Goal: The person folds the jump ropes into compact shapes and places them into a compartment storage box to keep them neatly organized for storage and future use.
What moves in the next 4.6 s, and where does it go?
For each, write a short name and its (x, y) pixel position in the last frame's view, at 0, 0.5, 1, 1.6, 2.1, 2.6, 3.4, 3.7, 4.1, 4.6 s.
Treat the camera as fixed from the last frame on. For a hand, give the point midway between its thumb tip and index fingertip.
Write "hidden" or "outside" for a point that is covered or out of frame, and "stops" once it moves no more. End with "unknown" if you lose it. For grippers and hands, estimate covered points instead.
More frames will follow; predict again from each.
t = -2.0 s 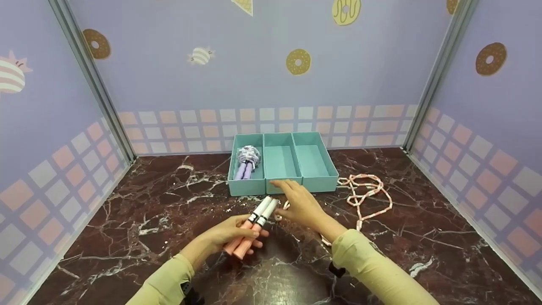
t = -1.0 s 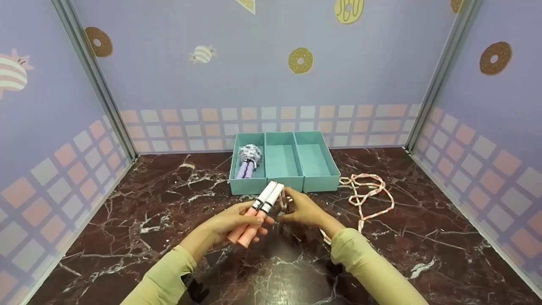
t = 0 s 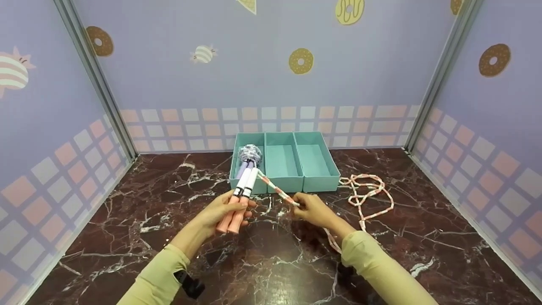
orange and white jump rope: (243, 192) (240, 192) (251, 198) (260, 202) (268, 208) (267, 222) (284, 238) (283, 245) (282, 230) (281, 214)
left hand: (245, 197) (244, 196) (253, 204) (262, 207) (269, 218) (279, 221) (274, 240) (273, 250) (275, 238) (274, 217)
right hand: (291, 205) (293, 195) (291, 199) (282, 215) (273, 217) (270, 217) (271, 224) (271, 223) (274, 214) (280, 207)

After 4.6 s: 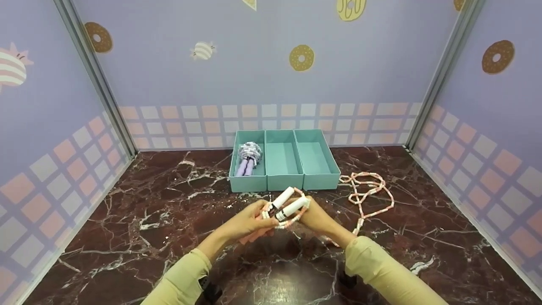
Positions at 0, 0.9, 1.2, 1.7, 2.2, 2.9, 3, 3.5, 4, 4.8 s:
orange and white jump rope: (280, 212) (278, 201) (277, 202) (280, 208) (276, 220) (280, 233) (280, 234) (287, 242) (288, 244) (279, 206)
left hand: (273, 215) (274, 205) (271, 207) (272, 214) (278, 226) (287, 234) (287, 236) (285, 245) (284, 250) (279, 208)
right hand: (280, 205) (284, 217) (284, 218) (287, 221) (286, 222) (285, 229) (286, 230) (285, 232) (285, 225) (290, 210)

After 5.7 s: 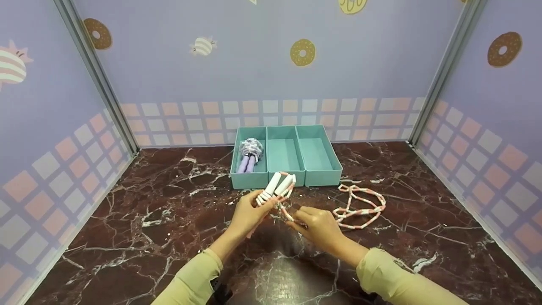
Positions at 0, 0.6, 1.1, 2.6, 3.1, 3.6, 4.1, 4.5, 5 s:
orange and white jump rope: (273, 193) (275, 198) (280, 212) (290, 230) (283, 218) (270, 193) (267, 188) (275, 195) (282, 207)
left hand: (272, 194) (274, 200) (279, 213) (288, 220) (284, 214) (270, 191) (266, 185) (275, 194) (282, 205)

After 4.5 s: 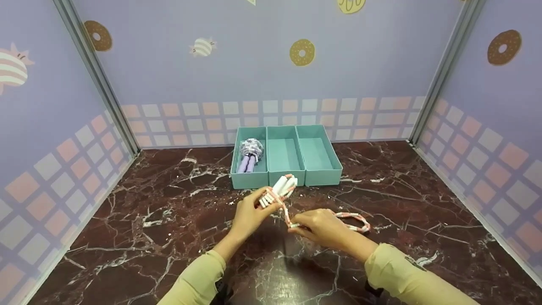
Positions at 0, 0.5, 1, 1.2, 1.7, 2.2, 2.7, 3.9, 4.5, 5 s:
orange and white jump rope: (275, 195) (282, 207) (287, 221) (291, 229) (295, 236) (296, 231) (289, 220) (282, 196) (276, 197) (286, 217)
left hand: (275, 193) (282, 204) (290, 217) (292, 226) (292, 233) (294, 222) (290, 216) (280, 195) (274, 195) (288, 212)
right hand: (290, 226) (290, 226) (293, 218) (292, 216) (296, 211) (295, 208) (292, 210) (291, 228) (296, 227) (298, 211)

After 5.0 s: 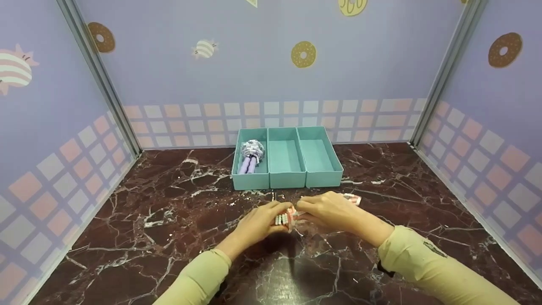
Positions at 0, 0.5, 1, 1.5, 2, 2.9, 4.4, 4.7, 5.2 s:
orange and white jump rope: (287, 219) (300, 230) (303, 226) (300, 227) (289, 203) (271, 181) (298, 223) (300, 224) (304, 236)
left hand: (288, 213) (296, 230) (300, 226) (299, 222) (289, 201) (268, 178) (294, 220) (295, 219) (302, 232)
right hand: (298, 212) (301, 201) (299, 201) (297, 202) (305, 209) (297, 222) (296, 200) (301, 202) (303, 212)

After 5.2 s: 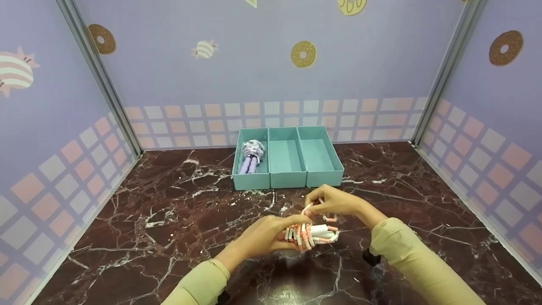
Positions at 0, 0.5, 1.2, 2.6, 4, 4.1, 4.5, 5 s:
orange and white jump rope: (304, 236) (294, 219) (286, 199) (270, 186) (289, 203) (289, 203) (289, 214) (287, 218)
left hand: (302, 232) (292, 216) (280, 196) (268, 184) (282, 201) (283, 203) (284, 211) (281, 215)
right hand: (303, 212) (304, 210) (297, 212) (292, 219) (299, 186) (299, 186) (296, 189) (299, 195)

